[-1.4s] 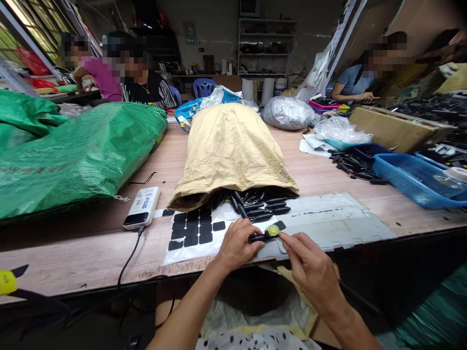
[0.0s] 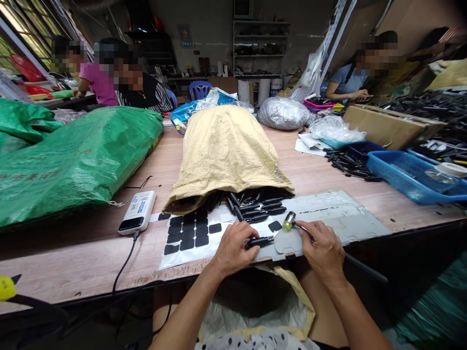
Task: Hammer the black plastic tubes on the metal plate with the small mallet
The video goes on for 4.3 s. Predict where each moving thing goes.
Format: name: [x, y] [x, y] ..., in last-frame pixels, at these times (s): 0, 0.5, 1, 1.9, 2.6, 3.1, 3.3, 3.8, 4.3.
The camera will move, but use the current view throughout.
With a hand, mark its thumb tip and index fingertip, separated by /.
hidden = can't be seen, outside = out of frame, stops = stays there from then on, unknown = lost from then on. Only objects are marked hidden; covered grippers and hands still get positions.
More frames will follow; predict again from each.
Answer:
small mallet with yellow-green face: [290, 222] [290, 222] [289, 221] [289, 222] [276, 228] [261, 235] [282, 222] [295, 214] [294, 214]
black plastic tube: [238, 212] [238, 212] [238, 212] [257, 236] [261, 236] [252, 238] [259, 236] [262, 233] hidden
left hand: [254, 247]/[257, 241] [249, 311]/[256, 298] [248, 246]/[259, 237] [259, 242]/[260, 230] [257, 241]/[260, 235] [255, 241]/[258, 238] [255, 240]/[257, 236] [257, 229]/[257, 237] [252, 300]/[252, 305]
right hand: [303, 231]/[297, 223] [304, 232]/[298, 222] [305, 232]/[297, 222] [303, 231]/[297, 222] [289, 244]/[278, 230] [278, 245]/[265, 234] [298, 232]/[290, 223] [307, 223]/[302, 216] [306, 224]/[302, 216]

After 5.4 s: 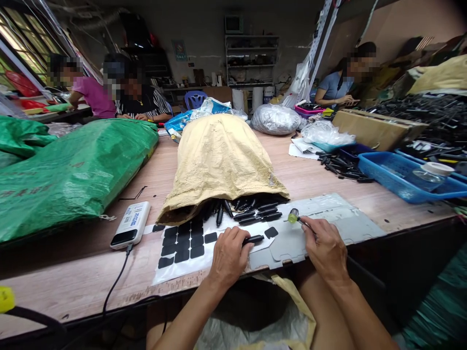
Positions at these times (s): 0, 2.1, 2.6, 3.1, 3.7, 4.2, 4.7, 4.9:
small mallet with yellow-green face: [293, 216] [287, 223] [287, 222] [286, 223] [287, 222] [286, 221] [272, 225] [265, 230]
black plastic tube: [271, 217] [271, 217] [271, 217] [263, 226] [252, 238] stops
left hand: [249, 243]/[250, 239] [259, 324]/[264, 311] [285, 259]/[285, 256] [275, 218]/[275, 215] [256, 241]/[256, 238] [253, 244]/[255, 239] stops
right hand: [306, 226]/[301, 217] [300, 228]/[294, 221] [299, 228]/[294, 221] [300, 228]/[295, 222] [299, 228]/[295, 222] [302, 229]/[298, 222] [285, 240]/[276, 228] [281, 244]/[270, 232]

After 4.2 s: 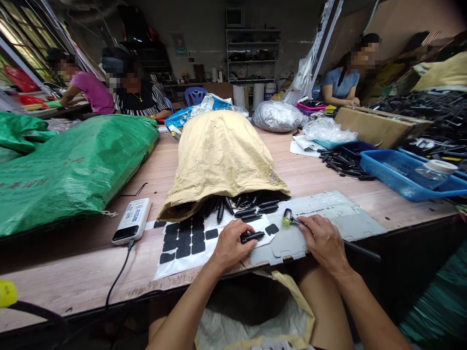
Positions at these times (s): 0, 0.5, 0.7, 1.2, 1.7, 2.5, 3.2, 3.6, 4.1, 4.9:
small mallet with yellow-green face: [287, 218] [273, 222] [266, 226] [268, 225] [275, 227] [274, 227] [274, 227] [280, 222] [272, 221] [278, 218]
black plastic tube: [251, 218] [251, 218] [251, 218] [251, 218] [251, 218] [251, 218] [251, 218] [259, 229] [258, 230] [256, 232]
left hand: [254, 241]/[256, 235] [254, 240]/[254, 235] [253, 240]/[254, 235] [253, 241]/[254, 235] [250, 244]/[254, 235] [247, 313]/[251, 296] [250, 221]/[251, 217] [257, 233]/[257, 229] [256, 235]/[258, 229] [253, 238]/[256, 230]
right hand: [303, 226]/[299, 219] [286, 237]/[277, 224] [282, 240]/[271, 229] [284, 237]/[274, 226] [291, 228]/[283, 223] [290, 229]/[283, 223] [290, 229]/[283, 223] [296, 227]/[288, 220] [287, 236]/[276, 223] [293, 224]/[285, 218]

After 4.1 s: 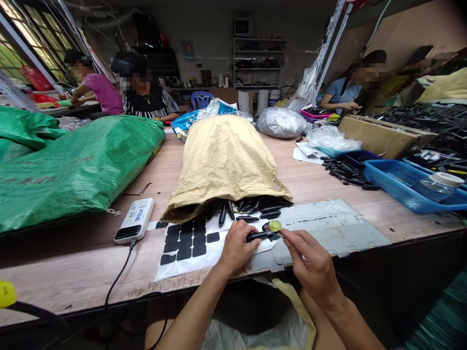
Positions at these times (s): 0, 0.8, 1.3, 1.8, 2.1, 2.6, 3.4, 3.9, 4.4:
small mallet with yellow-green face: [274, 227] [280, 224] [282, 225] [283, 226] [282, 225] [283, 225] [272, 228] [254, 234] [278, 227]
black plastic tube: [259, 235] [258, 237] [274, 255] hidden hidden hidden hidden hidden hidden
black plastic tube: [248, 219] [248, 219] [248, 219] [248, 219] [248, 219] [249, 223] [257, 238] [248, 239] [255, 238]
left hand: [257, 240]/[260, 234] [254, 243]/[257, 235] [273, 264]/[274, 260] unknown
right hand: [289, 242]/[278, 229] [295, 231]/[288, 224] [298, 230]/[292, 224] [298, 230]/[292, 224] [298, 230]/[292, 224] [298, 230]/[292, 224] [285, 243]/[274, 229] [274, 244]/[261, 232] [293, 231]/[285, 225]

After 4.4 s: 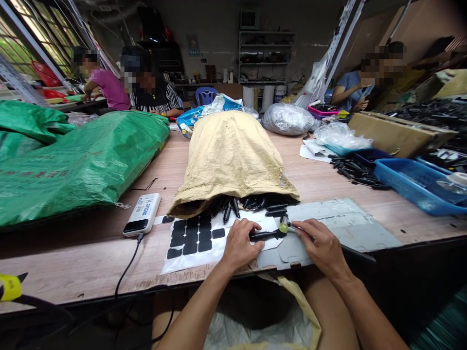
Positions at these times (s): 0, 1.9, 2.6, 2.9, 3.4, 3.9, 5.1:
black plastic tube: [276, 213] [276, 213] [278, 209] [271, 209] [257, 234] stops
left hand: [259, 242]/[261, 232] [260, 340]/[268, 333] [277, 216]/[276, 213] [262, 217]/[262, 214] [258, 237]/[259, 232] stops
right hand: [299, 229]/[292, 222] [299, 230]/[292, 223] [299, 230]/[293, 223] [298, 230]/[293, 223] [298, 230]/[292, 222] [291, 239]/[283, 225] [294, 227]/[287, 221]

